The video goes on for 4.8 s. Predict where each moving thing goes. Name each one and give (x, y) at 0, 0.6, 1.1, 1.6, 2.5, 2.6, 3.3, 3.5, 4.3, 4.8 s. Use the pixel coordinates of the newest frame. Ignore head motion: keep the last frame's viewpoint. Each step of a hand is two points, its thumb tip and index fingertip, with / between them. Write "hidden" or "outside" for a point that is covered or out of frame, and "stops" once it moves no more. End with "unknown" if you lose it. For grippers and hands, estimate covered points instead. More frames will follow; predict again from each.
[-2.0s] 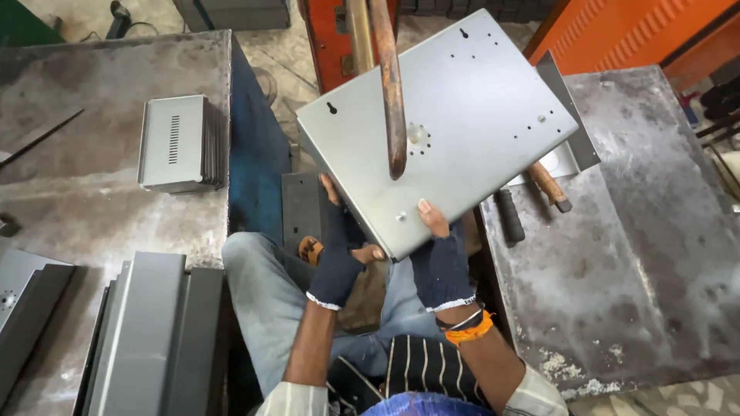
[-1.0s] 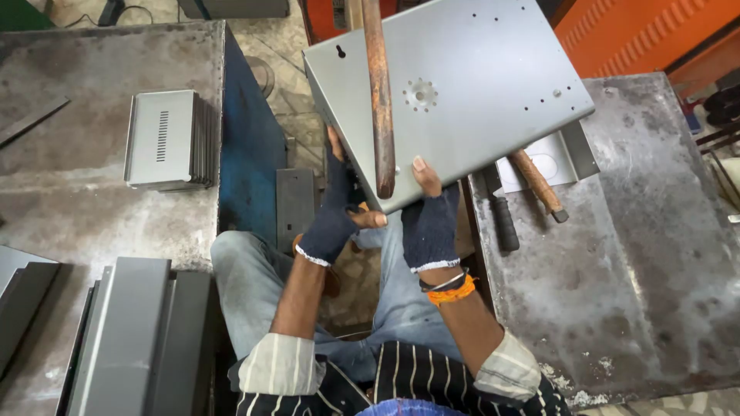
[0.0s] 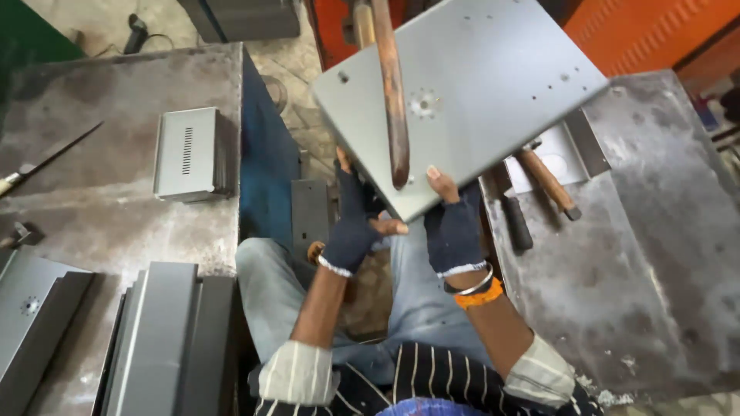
grey sheet-metal enclosure with vented end: (453, 102) (445, 140) (454, 110) (456, 111) (449, 106) (449, 106) (445, 107) (439, 109) (424, 108) (386, 109)
left hand: (401, 224)/(340, 153) (351, 199)/(362, 173) (361, 184)/(374, 170) (361, 183)/(372, 169) (359, 184)/(367, 171) (359, 185)/(366, 171) (385, 212)/(378, 182) (385, 215)/(374, 186) (347, 211)/(340, 184) (304, 212)/(305, 195)
right hand: (433, 200)/(431, 178) (507, 179)/(491, 170) (518, 167)/(503, 150) (519, 166)/(504, 150) (517, 153)/(497, 146) (518, 153)/(497, 146) (525, 129)/(505, 127) (518, 129)/(495, 129) (496, 140)/(473, 139) (456, 153)/(443, 145)

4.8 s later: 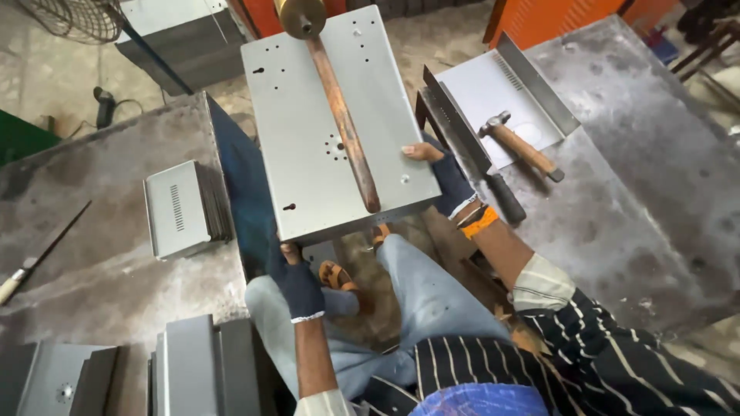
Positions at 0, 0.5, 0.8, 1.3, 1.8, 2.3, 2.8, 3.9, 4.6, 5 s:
grey sheet-metal enclosure with vented end: (338, 127) (341, 125) (395, 157) (395, 188) (440, 147) (444, 145) (446, 147) (436, 165) (355, 264) (270, 207)
left hand: (286, 242)/(285, 225) (279, 231)/(285, 226) (341, 218)/(307, 226) (345, 178)/(308, 159) (362, 210)/(336, 164) (365, 214)/(340, 171) (360, 215)/(340, 173) (288, 210)/(308, 189) (314, 231)/(314, 260) (334, 174)/(315, 192)
right hand: (412, 151)/(401, 146) (413, 147)/(403, 146) (435, 179)/(435, 172) (366, 141)/(371, 143) (382, 139)/(412, 152) (382, 140)/(412, 153) (387, 148)/(414, 159) (380, 166)/(411, 175) (470, 183)/(436, 183) (383, 220)/(386, 156)

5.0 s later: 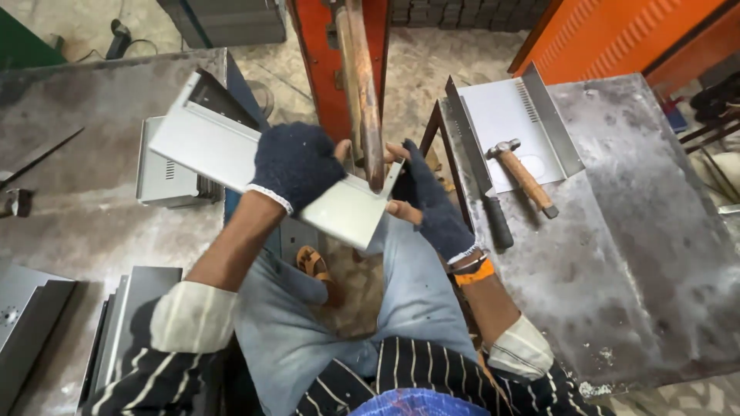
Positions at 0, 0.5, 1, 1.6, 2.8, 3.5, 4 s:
grey sheet-metal enclosure with vented end: (277, 168) (286, 144) (287, 153) (287, 162) (292, 163) (377, 270) (401, 287)
ball-peen hammer with wooden handle: (521, 178) (521, 178) (521, 178) (521, 178) (521, 178) (532, 186) (489, 253)
left hand: (348, 149)/(324, 163) (336, 138)/(315, 152) (333, 156)/(317, 157) (337, 134)/(318, 144) (350, 151)/(329, 159) (358, 202)/(346, 220) (372, 208)/(359, 231)
right hand: (387, 205)/(403, 143) (381, 201)/(395, 142) (378, 203)/(388, 154) (388, 174)/(379, 130) (404, 177)/(398, 148) (528, 197)/(520, 208) (482, 243)/(468, 236)

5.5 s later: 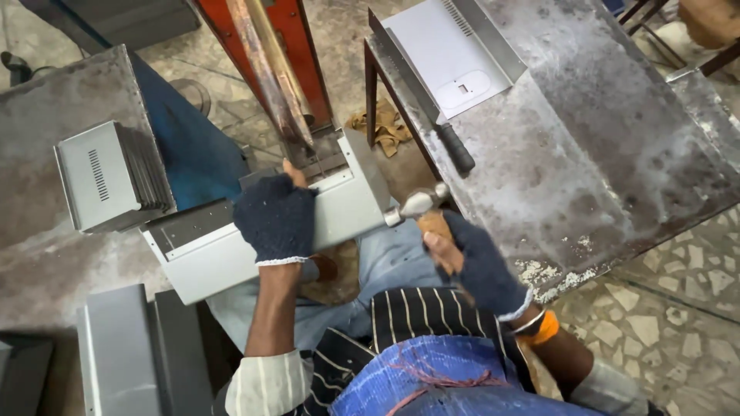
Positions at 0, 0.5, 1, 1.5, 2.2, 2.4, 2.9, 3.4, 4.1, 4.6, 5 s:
grey sheet-metal enclosure with vented end: (268, 225) (268, 244) (475, 228) (612, 76) (517, 118) stops
ball-peen hammer with wooden handle: (439, 237) (443, 88) (440, 112) stops
folded grey sheet-metal body with holes: (125, 350) (125, 350) hidden hidden (74, 390) outside outside (414, 114) (320, 96) (301, 88) (315, 90)
small grey vented end plate: (98, 176) (98, 176) (98, 176) (98, 176) (98, 176) (98, 176) (98, 176) (98, 176) (98, 176) (83, 142) (227, 236)
left hand: (294, 162)/(293, 190) (302, 172)/(303, 204) (548, 197)/(514, 233) (468, 198)/(463, 180) (148, 373)/outside (109, 386)/outside (59, 310)/(46, 327) (391, 199)/(396, 189) (171, 176)/(112, 160) (135, 164)/(129, 169) (250, 248)/(261, 235)
right hand: (434, 231)/(425, 225) (443, 99)/(442, 81) (603, 107)/(588, 151) (547, 97)/(572, 86) (285, 278)/(268, 257) (157, 373)/(73, 364) (181, 225)/(220, 112) (407, 175)/(399, 170) (358, 195)/(354, 179) (345, 204)/(344, 179) (355, 193)/(349, 175)

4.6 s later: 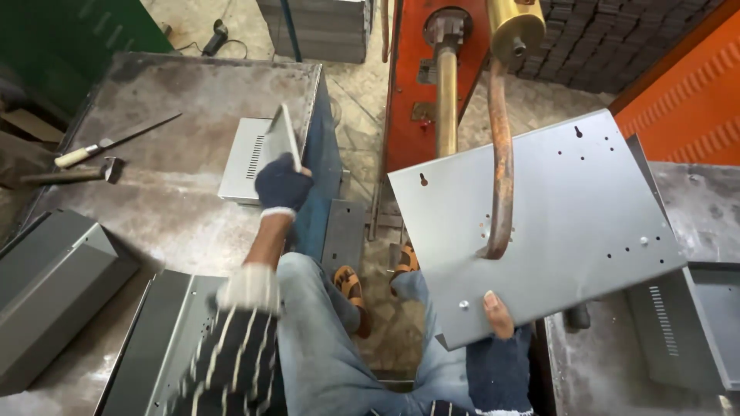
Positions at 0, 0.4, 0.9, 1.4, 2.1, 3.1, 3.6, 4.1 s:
folded grey sheet-metal body with holes: (534, 225) (533, 218) (533, 231) (531, 237) (529, 208) (543, 171) (555, 177) (556, 190)
small grey vented end plate: (281, 141) (335, 269) (337, 245) (404, 268) (410, 240) (425, 188) (433, 195) (426, 221)
left hand: (304, 173)/(296, 174) (346, 291)/(360, 284) (356, 259)/(378, 255) (386, 250)/(412, 265) (462, 326)/(406, 245) (471, 278)/(422, 195) (476, 281)/(428, 197) (445, 279)/(422, 217)
right hand: (475, 319)/(489, 298) (487, 312)/(488, 291) (485, 333)/(485, 304) (490, 339)/(486, 307) (501, 293)/(501, 274) (515, 239)/(507, 220) (522, 236)/(515, 227) (533, 262)/(534, 248)

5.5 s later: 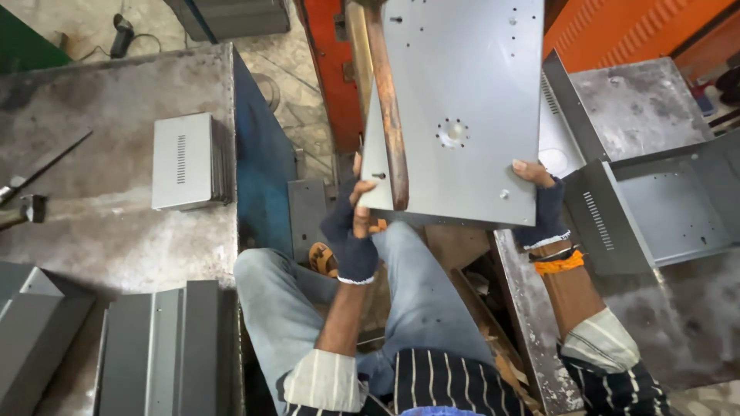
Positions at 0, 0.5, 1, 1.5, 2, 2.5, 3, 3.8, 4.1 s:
folded grey sheet-metal body with holes: (454, 116) (458, 102) (458, 110) (421, 118) (375, 111) (365, 105) (415, 168) (427, 206) (423, 201)
small grey vented end plate: (445, 221) (464, 202) (459, 214) (422, 221) (362, 215) (349, 204) (391, 232) (374, 214) (369, 223)
left hand: (364, 199)/(372, 182) (390, 203)/(379, 172) (380, 212)/(361, 176) (341, 221)/(337, 196) (293, 213)/(297, 204) (281, 203)/(283, 194) (374, 210)/(336, 208) (376, 167)/(357, 153) (365, 172)/(349, 161)
right hand: (519, 165)/(501, 155) (533, 131)/(506, 122) (522, 142)/(494, 141) (490, 162)/(470, 153) (448, 159)/(434, 155) (430, 155)/(420, 145) (466, 199)/(475, 182) (425, 148)/(431, 125) (634, 94)/(616, 61)

